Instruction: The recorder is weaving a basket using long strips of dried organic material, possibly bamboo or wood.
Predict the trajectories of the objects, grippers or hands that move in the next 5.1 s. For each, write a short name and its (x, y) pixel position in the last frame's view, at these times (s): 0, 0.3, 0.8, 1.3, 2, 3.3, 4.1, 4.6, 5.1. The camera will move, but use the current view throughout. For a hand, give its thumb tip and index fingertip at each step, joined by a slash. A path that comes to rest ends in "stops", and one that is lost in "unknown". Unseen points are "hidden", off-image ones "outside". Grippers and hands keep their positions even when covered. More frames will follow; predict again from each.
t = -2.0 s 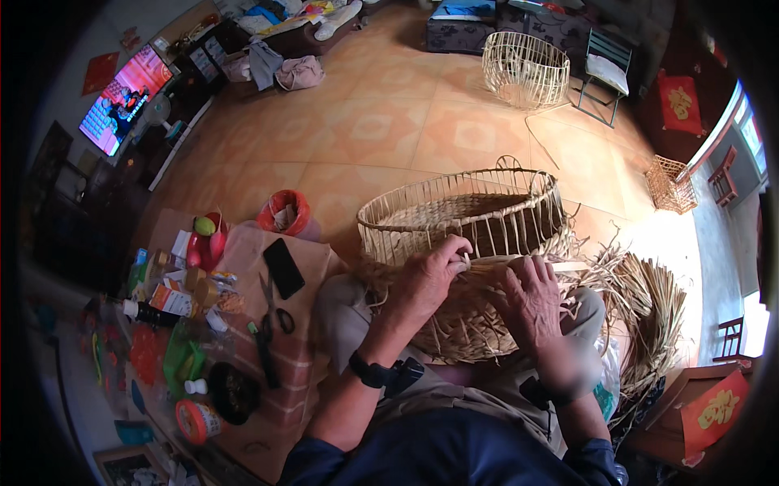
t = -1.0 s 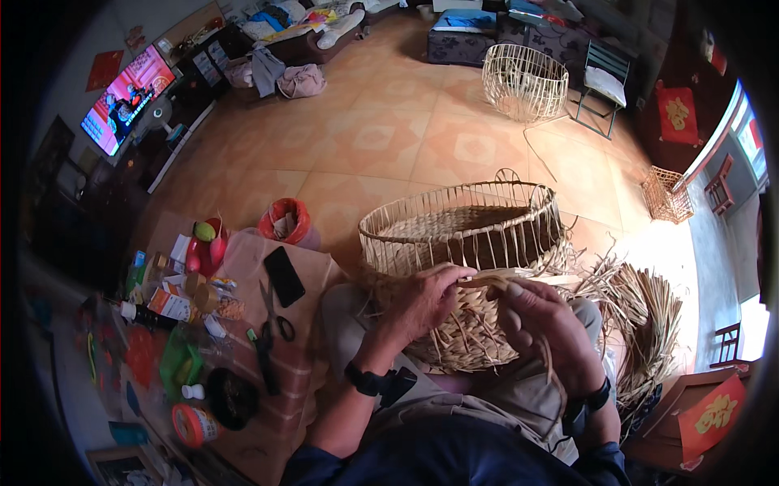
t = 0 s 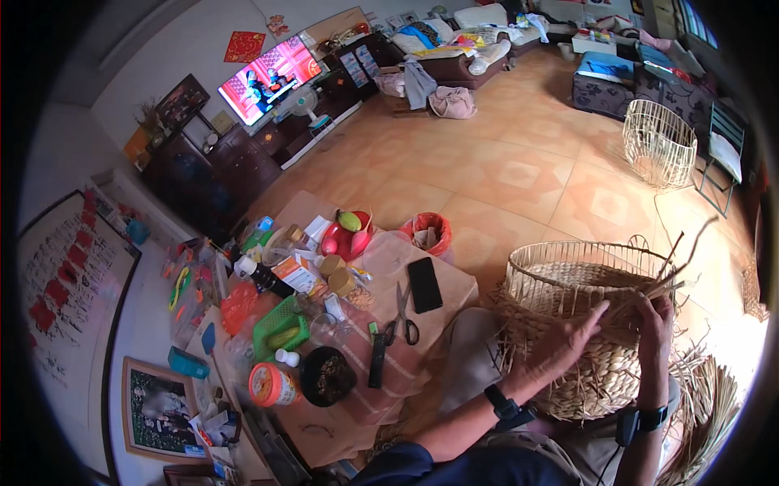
dried straw weaving strips: (651, 292) (636, 293) (623, 296) (604, 307) (607, 309) (623, 321) (639, 341) (648, 341) (641, 343)
left hand: (596, 330)/(603, 299) (595, 343)/(598, 309) (597, 348)/(603, 311) (597, 345)/(606, 323) (598, 352)/(602, 317) (601, 344)/(615, 315) (604, 337)/(616, 324) (608, 331)/(616, 324) (608, 330)/(613, 323)
right hand: (640, 293)/(640, 293) (612, 296)/(613, 292) (621, 291)/(616, 286) (608, 307)/(608, 303) (617, 321)/(622, 305) (643, 327)/(635, 326) (680, 351)/(676, 340) (694, 350)/(693, 339) (644, 378)/(651, 367)

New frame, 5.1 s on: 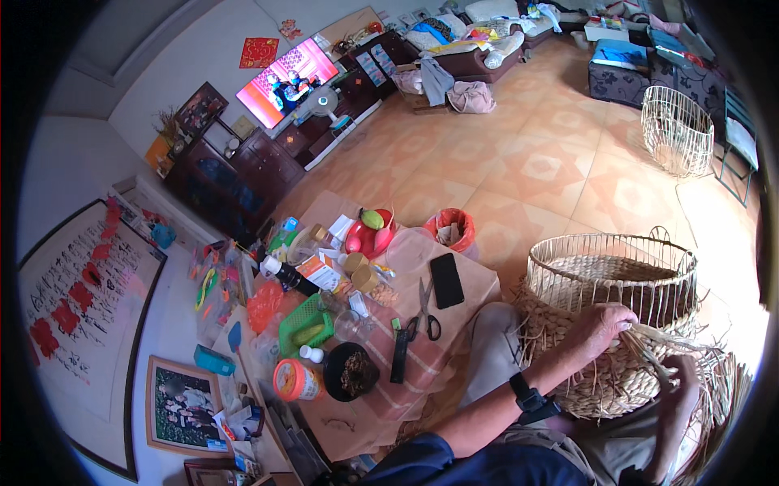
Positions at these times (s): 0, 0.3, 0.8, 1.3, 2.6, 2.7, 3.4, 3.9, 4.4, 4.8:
dried straw weaving strips: (660, 340) (657, 334) (653, 342) (657, 289) (673, 256) (673, 257) (629, 275) (620, 281) (617, 286) (615, 308)
left hand: (626, 326)/(631, 319) (630, 324)/(633, 318) (625, 336)/(636, 327) (627, 324)/(616, 324) (621, 341)/(629, 306) (621, 342)/(629, 307) (615, 335)/(625, 322) (616, 338)/(631, 317) (616, 344)/(629, 309) (617, 346)/(635, 311)
right hand: (662, 377)/(670, 365) (640, 360)/(654, 341) (655, 368)/(662, 366) (670, 341)/(677, 333) (646, 289)/(649, 291) (646, 291)/(649, 294) (628, 306)/(631, 290) (643, 322)/(655, 298) (645, 323)/(654, 327) (653, 330)/(659, 338)

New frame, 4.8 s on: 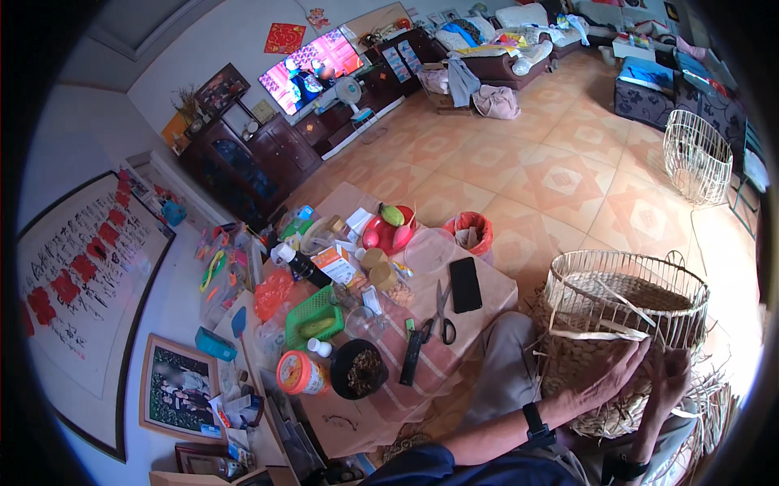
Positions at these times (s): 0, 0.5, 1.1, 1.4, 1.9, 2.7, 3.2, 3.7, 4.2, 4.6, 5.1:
dried straw weaving strips: (627, 328) (631, 321) (646, 328) (643, 327) (636, 330) (661, 350) (670, 381) (669, 372) (655, 360) (650, 384) (679, 333)
left hand: (626, 365)/(646, 333) (624, 361)/(645, 331) (625, 363)/(643, 337) (624, 360)/(640, 335) (626, 359)/(638, 344) (616, 354)/(637, 337) (633, 350)/(653, 337) (637, 346)/(654, 332) (636, 355)/(653, 336) (640, 365)/(652, 346) (645, 354)/(644, 344)
right hand: (660, 353)/(665, 361) (660, 358)/(674, 348) (683, 367)/(683, 357) (654, 359)/(668, 347) (679, 369)/(683, 367) (677, 357)/(685, 348) (723, 407)/(718, 407) (673, 394)/(689, 382) (653, 382)/(658, 374) (661, 412)/(659, 405) (650, 362)/(657, 353)

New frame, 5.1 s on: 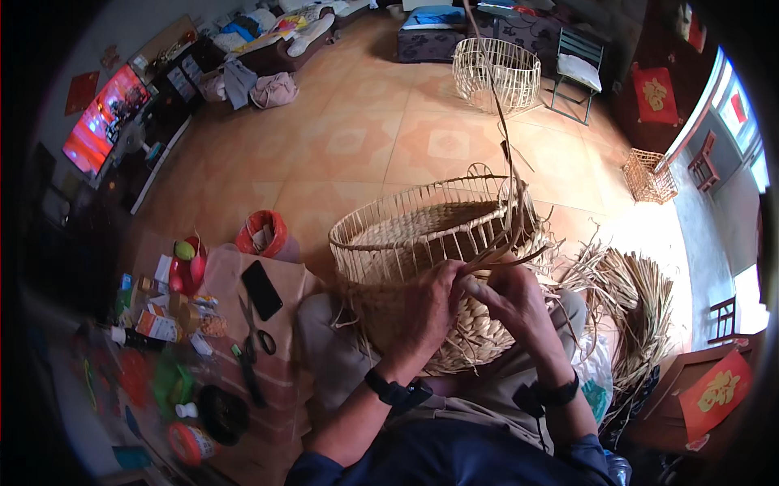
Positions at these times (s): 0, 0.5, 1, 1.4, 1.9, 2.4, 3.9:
dried straw weaving strips: (502, 243) (495, 194) (472, 242) (461, 244) (492, 257) (523, 270) (515, 285)
clear plastic almond jar: (207, 323) (207, 323) (207, 323) (207, 323) (207, 323) (206, 319) (295, 352)
gold jar lid: (187, 317) (187, 317) (187, 317) (187, 317) (187, 317) (189, 315) (252, 363)
left hand: (469, 279)/(463, 269) (478, 301)/(463, 273) (487, 284)/(475, 268) (493, 294)/(480, 258) (473, 309)/(466, 269) (213, 319)/(180, 311) (279, 372)/(254, 346)
right hand: (475, 287)/(485, 272) (470, 238)/(467, 231) (491, 245)/(487, 235) (495, 244)/(487, 228) (518, 268)/(523, 250) (549, 292)/(543, 288) (355, 352)/(350, 321)

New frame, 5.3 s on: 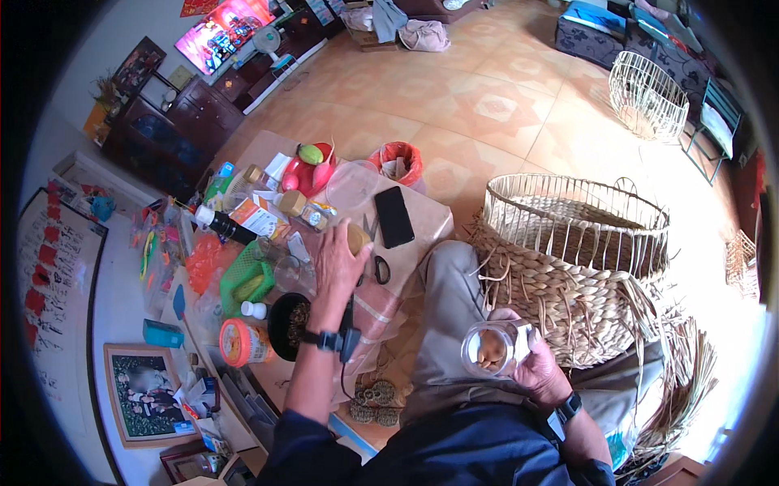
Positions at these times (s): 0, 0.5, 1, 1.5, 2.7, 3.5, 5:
clear plastic almond jar: (499, 346) (486, 326) (465, 324) (476, 326) (495, 336) (474, 369) (342, 291)
left hand: (365, 250)/(344, 224) (358, 243)/(353, 226) (403, 293)/(434, 291) (396, 290)/(418, 291) (409, 280)/(426, 275) (564, 412)/(656, 470) (493, 355)/(583, 439)
right hand: (532, 327)/(491, 315) (527, 323)/(499, 307) (475, 345)/(492, 300) (488, 350)/(500, 302) (524, 346)/(500, 317) (492, 390)/(487, 356) (368, 303)/(365, 290)

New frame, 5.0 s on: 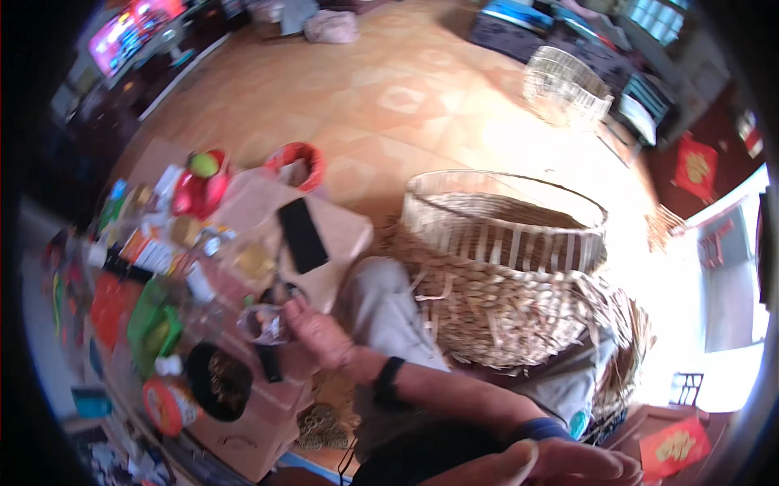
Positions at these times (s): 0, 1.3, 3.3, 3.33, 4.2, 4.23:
dried straw weaving strips: (596, 298) (591, 289) (573, 317) (579, 320) (611, 232) (609, 232)
left hand: (531, 429)/(623, 466) (686, 382)/(699, 440) (519, 294)/(538, 307) (522, 295)/(540, 309) (553, 289)/(579, 259) (552, 288)/(575, 258)
right hand: (295, 329)/(289, 314) (580, 308)/(587, 293) (568, 307)/(577, 282) (572, 305)/(579, 283) (593, 237)/(596, 231) (589, 239)/(592, 232)

